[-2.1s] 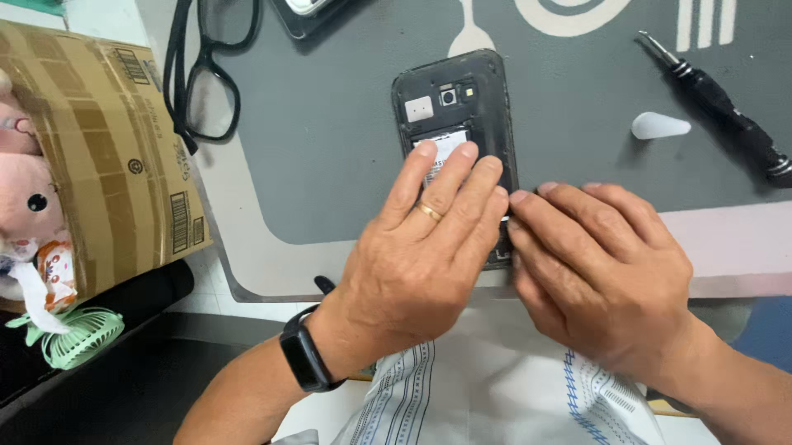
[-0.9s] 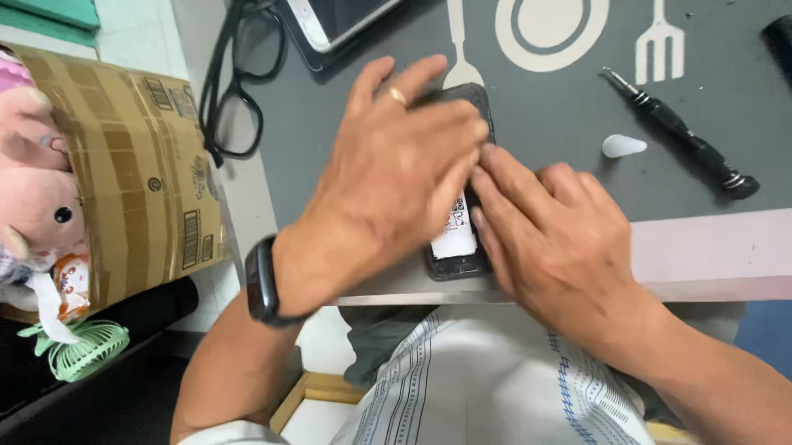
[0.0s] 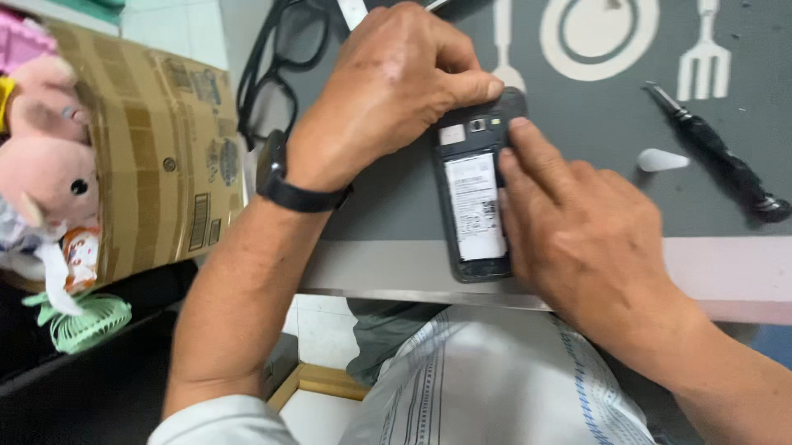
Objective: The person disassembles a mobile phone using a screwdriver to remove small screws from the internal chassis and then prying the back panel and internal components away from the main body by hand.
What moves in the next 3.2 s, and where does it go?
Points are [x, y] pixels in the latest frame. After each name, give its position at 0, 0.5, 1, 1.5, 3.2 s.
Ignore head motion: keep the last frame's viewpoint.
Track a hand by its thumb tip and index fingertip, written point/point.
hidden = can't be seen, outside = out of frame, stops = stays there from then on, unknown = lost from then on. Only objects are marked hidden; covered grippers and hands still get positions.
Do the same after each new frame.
left hand: [493, 87]/[446, 106] [423, 160]/[425, 142] [391, 151]/[408, 127] [403, 159]/[416, 132] [388, 212]/[388, 217]
right hand: [502, 188]/[503, 157] [512, 153]/[463, 129] [499, 169]/[451, 132] [466, 140]/[441, 123] unknown

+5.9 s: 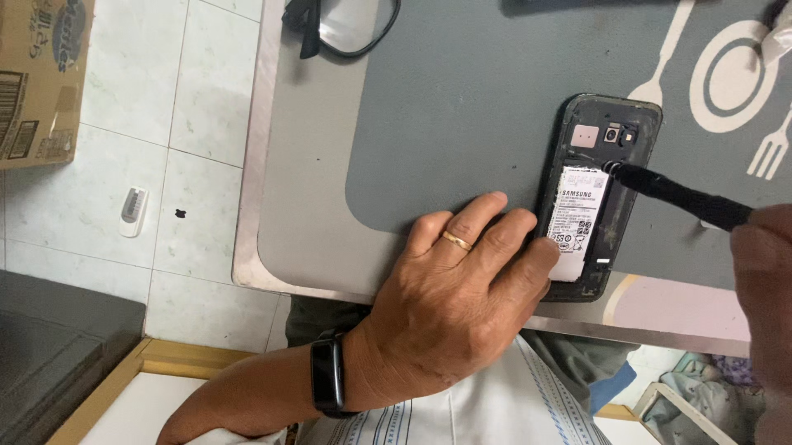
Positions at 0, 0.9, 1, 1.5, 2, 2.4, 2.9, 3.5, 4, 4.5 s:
black precision screwdriver with silver tip: hidden hidden [693, 209] [763, 267] outside outside outside outside outside outside
left hand: [546, 255]/[540, 247] [539, 249]/[540, 246] [538, 247]/[538, 247] [546, 169]/[544, 194] [534, 157]/[535, 160] [557, 143]/[548, 167] [587, 102]/[589, 122] [689, 108]/[720, 129] [768, 128]/[758, 138] outside

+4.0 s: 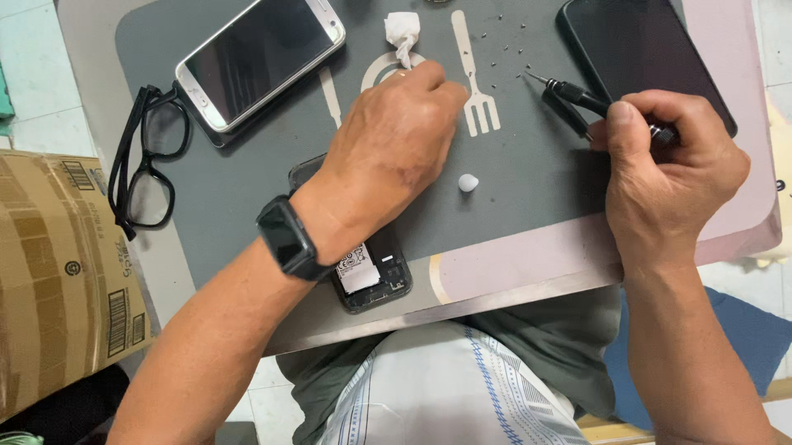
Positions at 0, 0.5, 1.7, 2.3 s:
black precision screwdriver with silver tip: [598, 106] [595, 104] [429, 206] [421, 204]
left hand: [436, 113]/[429, 124] [381, 136]/[383, 132] [247, 245]/[257, 249] [295, 236]/[265, 216]
right hand: [625, 99]/[620, 112] [623, 97]/[622, 112] [447, 210]/[463, 203] [434, 207]/[449, 199]

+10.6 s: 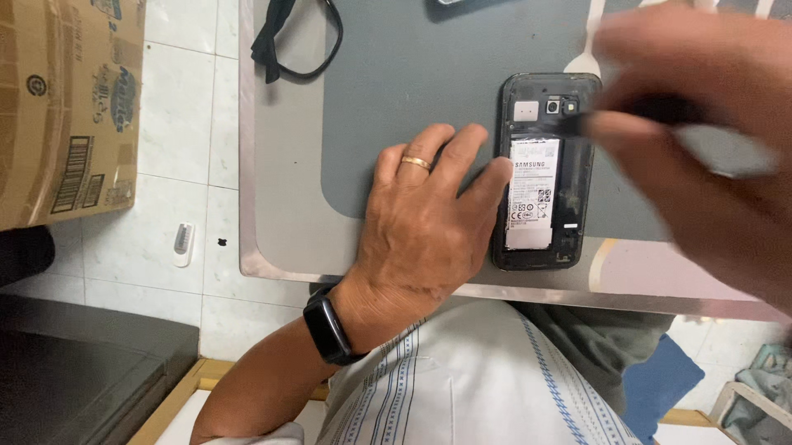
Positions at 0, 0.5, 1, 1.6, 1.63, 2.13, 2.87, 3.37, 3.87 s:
black precision screwdriver with silver tip: hidden outside outside outside outside outside outside outside [746, 155]
small white plastic bottle with nozzle: hidden hidden outside outside outside outside outside [786, 2] [453, 98]
left hand: [483, 172]/[493, 171] [640, 225]/[671, 172] [734, 9]/outside outside outside outside outside [769, 2]/outside [519, 103]/[491, 41]

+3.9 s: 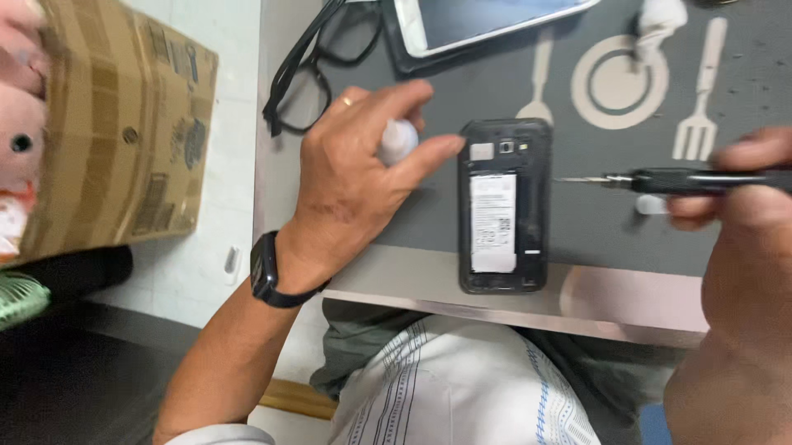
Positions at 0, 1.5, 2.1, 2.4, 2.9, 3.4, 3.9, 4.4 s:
black precision screwdriver with silver tip: [699, 182] [513, 157] [514, 147] [518, 150] [510, 144] [514, 140] [534, 136] [545, 136]
small white plastic bottle with nozzle: [396, 141] [374, 158] stops
left hand: [457, 143]/[429, 96] [411, 171]/[372, 97] [404, 232]/[375, 198] [468, 260]/[450, 228] [467, 257]/[447, 231] [469, 260]/[449, 233] [468, 262]/[447, 233] [469, 254]/[444, 235]
right hand: [729, 189]/[730, 157] [501, 155]/[498, 139] [481, 149]/[492, 124] [485, 151]/[487, 114] [490, 118]/[481, 118] [505, 116]/[486, 113] [519, 121]/[518, 89] [546, 115]/[549, 77]

